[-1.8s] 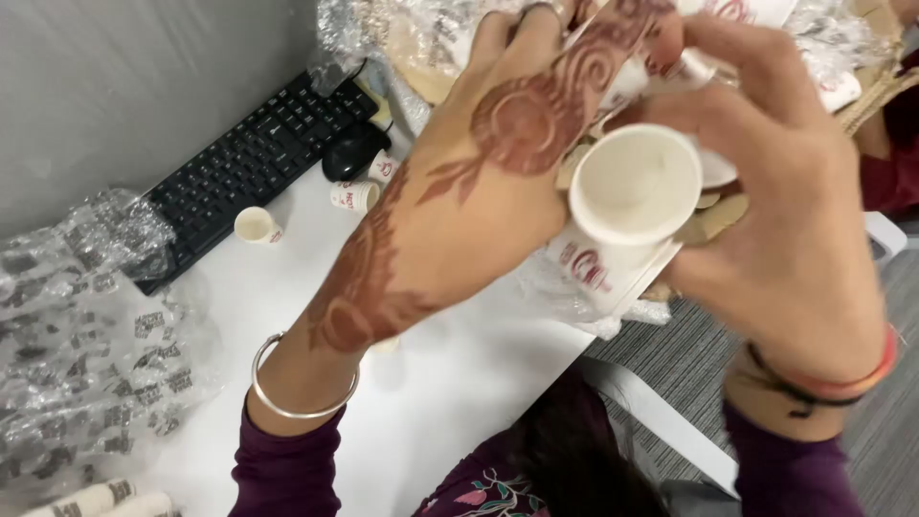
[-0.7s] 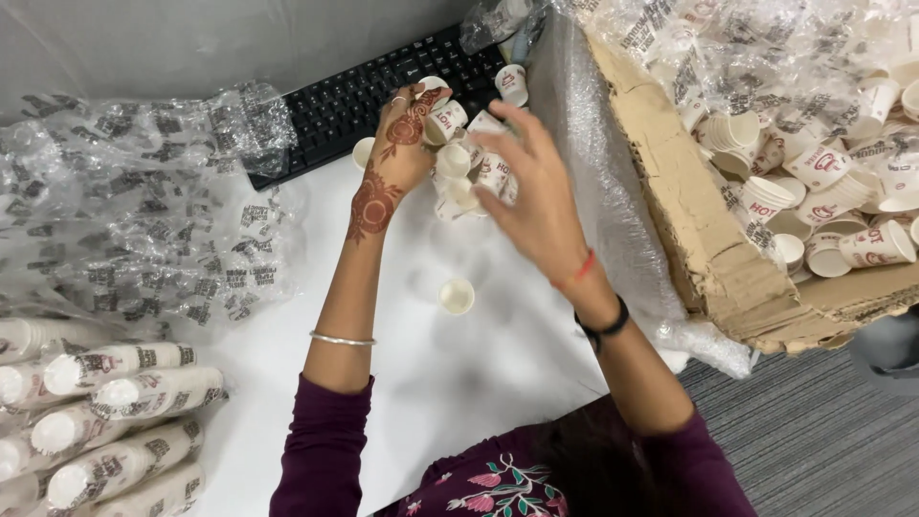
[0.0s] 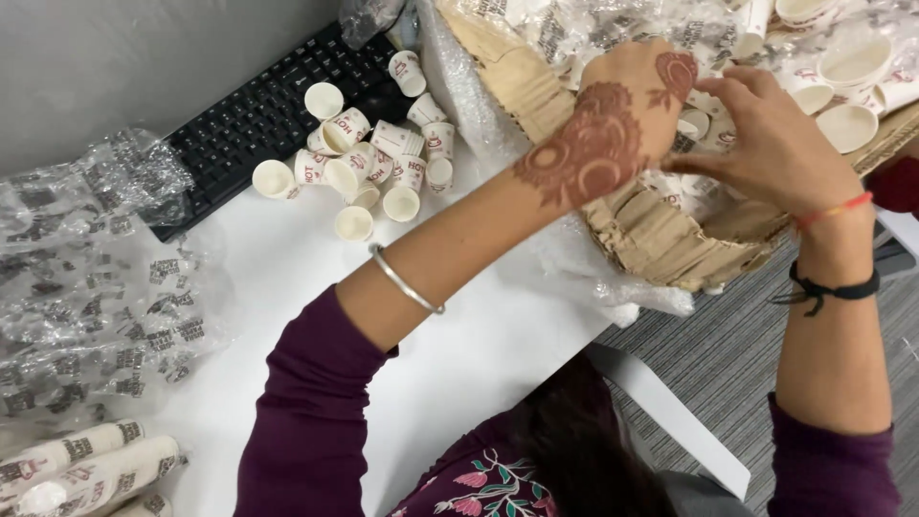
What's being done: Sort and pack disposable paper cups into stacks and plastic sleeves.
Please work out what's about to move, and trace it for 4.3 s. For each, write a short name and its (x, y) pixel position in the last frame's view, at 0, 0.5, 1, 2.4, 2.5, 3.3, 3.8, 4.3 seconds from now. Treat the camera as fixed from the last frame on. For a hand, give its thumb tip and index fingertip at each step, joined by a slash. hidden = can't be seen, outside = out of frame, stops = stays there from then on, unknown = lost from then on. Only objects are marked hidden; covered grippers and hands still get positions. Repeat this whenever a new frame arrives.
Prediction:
bunch of white paper cups: hidden (699, 93) (665, 112) (539, 116) (429, 131) (364, 173) hidden hidden
nested white paper cups: hidden hidden hidden hidden hidden (314, 191) (295, 336) (311, 342)
left hand: (674, 109)/(657, 89) (676, 128)/(663, 106) (566, 175)/(563, 156) (519, 225)/(502, 24) (430, 222)/(399, 56) (339, 218)/(295, 139) (316, 348)/(279, 308) (331, 349)/(303, 322)
right hand: (669, 168)/(703, 82) (724, 135)/(736, 59) (670, 167)/(666, 88) (492, 220)/(540, 91) (421, 216)/(429, 130) (388, 193)/(373, 155) (372, 302)/(358, 292) (387, 327)/(380, 286)

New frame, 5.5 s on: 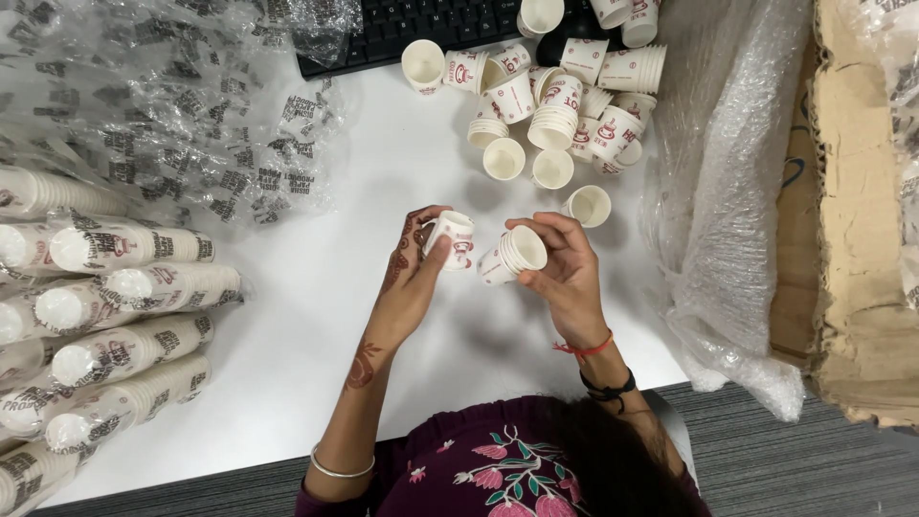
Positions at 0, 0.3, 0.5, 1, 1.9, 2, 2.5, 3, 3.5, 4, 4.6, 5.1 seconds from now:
short stack of paper cups: (513, 256) (489, 246) (481, 250) (481, 250) hidden hidden hidden hidden hidden hidden hidden hidden
nested white paper cups: (452, 240) (433, 225) (433, 228) (446, 231) (484, 235) (489, 245) (476, 254) (440, 216) (428, 213) stops
white paper cup with red print: (587, 207) (587, 207) (587, 207) (571, 204) (519, 255) (516, 263) hidden hidden hidden hidden hidden hidden
white paper cup with red print: (553, 168) (553, 168) (553, 168) (553, 168) (553, 168) (553, 168) (553, 168) (522, 197) (509, 221) stops
tall stack of paper cups: (556, 112) (556, 112) (556, 112) (556, 112) (556, 112) (556, 112) (556, 112) (556, 112) (545, 114) (513, 269) (516, 286) (512, 287)
left hand: (448, 236)/(449, 213) (424, 222)/(422, 212) (442, 237)/(430, 215) (440, 229)/(444, 194) (501, 248)/(497, 226) (514, 262)/(493, 239) (490, 272)/(476, 227) (447, 241)/(424, 192) (460, 236)/(441, 208) (542, 297)/(522, 231) (540, 323)/(526, 262) (544, 320)/(518, 254)
right hand: (522, 274)/(532, 219) (475, 270)/(490, 218) (471, 287)/(491, 228) (558, 223)/(572, 208) (506, 271)/(534, 222) (501, 278)/(517, 230) (567, 196)/(581, 162) (521, 217)/(525, 192) (565, 129)/(566, 100) (530, 237)/(529, 226) (526, 251)/(538, 246) (533, 251)/(550, 254)

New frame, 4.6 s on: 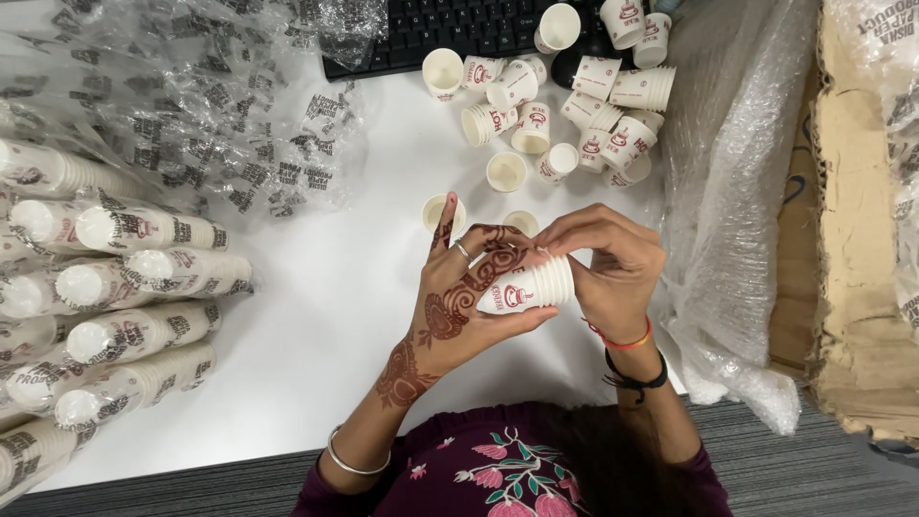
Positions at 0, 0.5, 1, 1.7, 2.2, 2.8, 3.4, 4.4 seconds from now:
tall stack of paper cups: (527, 284) (523, 285) (453, 246) (481, 251) (483, 251) (492, 255) (517, 262) (498, 270)
white paper cup with red print: (505, 171) (505, 171) (505, 171) (524, 215) hidden hidden hidden hidden
white paper cup with red print: (559, 161) (559, 161) (559, 161) (559, 161) (559, 161) (560, 201) (558, 233) hidden
white paper cup with red print: (627, 142) (627, 142) (627, 142) (627, 142) (627, 142) (627, 142) (627, 142) (622, 186)
left hand: (549, 321)/(538, 260) (553, 317)/(531, 252) (465, 261)/(444, 210) (506, 265)/(474, 192) (514, 265)/(492, 197) (517, 266)/(496, 200) (547, 281)/(532, 206) (524, 276)/(511, 237)
right hand: (539, 250)/(551, 245) (545, 251)/(562, 254) (568, 192)/(579, 154) (555, 221)/(552, 165) (512, 281)/(491, 218) (551, 215)/(549, 186) (574, 252)/(566, 234) (595, 194)/(606, 155)

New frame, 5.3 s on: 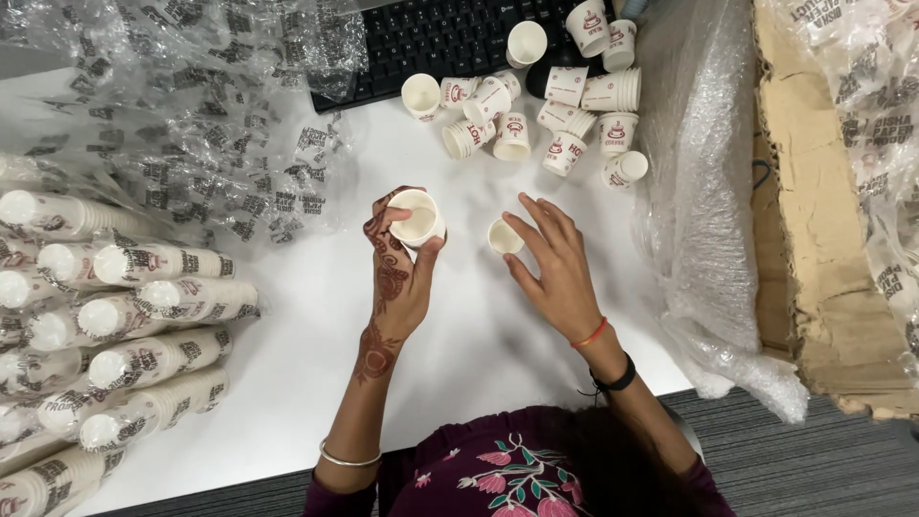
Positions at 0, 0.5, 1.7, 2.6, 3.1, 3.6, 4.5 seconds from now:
white paper cup with red print: (505, 236) (501, 210) hidden hidden hidden hidden hidden
tall stack of paper cups: (414, 220) (431, 234) (451, 230) (534, 237) (561, 239) (566, 282) (493, 313)
clear printed plastic sleeve: hidden hidden (351, 168) (419, 238) (435, 239) (427, 253) (426, 272)
left hand: (440, 233)/(410, 212) (454, 252)/(401, 203) (306, 206)/(303, 188) (454, 273)/(446, 276) (428, 270)/(425, 255) (446, 274)/(449, 272) (424, 291)/(427, 238)
right hand: (509, 257)/(507, 216) (509, 233)/(512, 222) (425, 278)/(455, 200) (512, 264)/(578, 193) (522, 263)/(543, 219) (519, 302)/(558, 246) (457, 327)/(474, 279)

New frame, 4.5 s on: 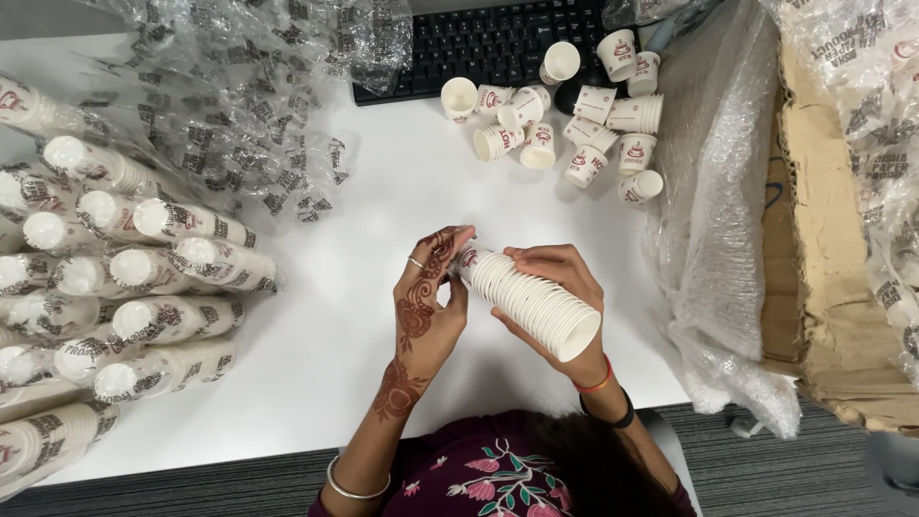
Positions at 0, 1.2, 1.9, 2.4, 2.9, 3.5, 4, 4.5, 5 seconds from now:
tall stack of paper cups: (528, 299) (496, 288) (515, 260) (528, 258) (554, 273) (508, 264) (518, 262) (528, 247) (533, 248)
clear printed plastic sleeve: (462, 258) (458, 209) (509, 248) (528, 258) (557, 273) (508, 264) (526, 262) (531, 247) (537, 248)
left hand: (457, 278)/(469, 226) (467, 289)/(488, 247) (539, 341)/(578, 328) (549, 362)/(587, 344) (549, 307)/(560, 237) (531, 275)/(521, 234) (514, 269)/(536, 247) (530, 256)/(528, 245) (541, 262)/(535, 244)
right hand: (490, 311)/(516, 264) (515, 309)/(535, 234) (551, 286)/(550, 224) (542, 273)/(547, 221) (561, 280)/(566, 248) (522, 300)/(534, 259) (547, 261)/(555, 258) (553, 253)/(547, 241) (555, 249)/(556, 241)

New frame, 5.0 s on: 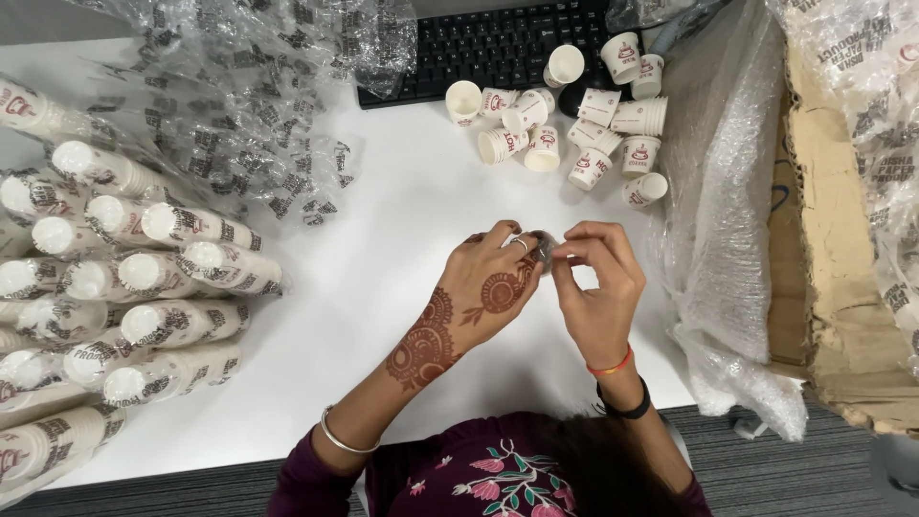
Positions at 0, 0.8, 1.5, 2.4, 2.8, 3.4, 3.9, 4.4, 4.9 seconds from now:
tall stack of paper cups: (531, 251) (491, 247) (374, 234) (237, 327) stops
clear printed plastic sleeve: (536, 251) (491, 247) (374, 234) (237, 327) stops
clear printed plastic sleeve: hidden hidden (286, 208) (286, 208) (373, 212) (489, 260) (395, 229) (383, 179) (383, 179)
short stack of HOT paper cups: (503, 144) (503, 144) (503, 144) (503, 144) (503, 144) (503, 144) (503, 144) (503, 144) (492, 223)
left hand: (540, 265)/(534, 247) (507, 262)/(482, 222) (348, 324)/(319, 305) (392, 329)/(394, 321) (413, 287)/(391, 253) (430, 283)/(449, 245) (359, 272)/(366, 265) (458, 272)/(466, 249) (494, 267)/(470, 221)
right hand: (553, 252)/(554, 244) (510, 281)/(539, 211) (363, 264)/(363, 214) (316, 262)/(306, 239) (425, 251)/(429, 236) (554, 248)/(550, 246) (605, 230)/(600, 227) (511, 161)/(522, 112) (495, 247)/(499, 206)

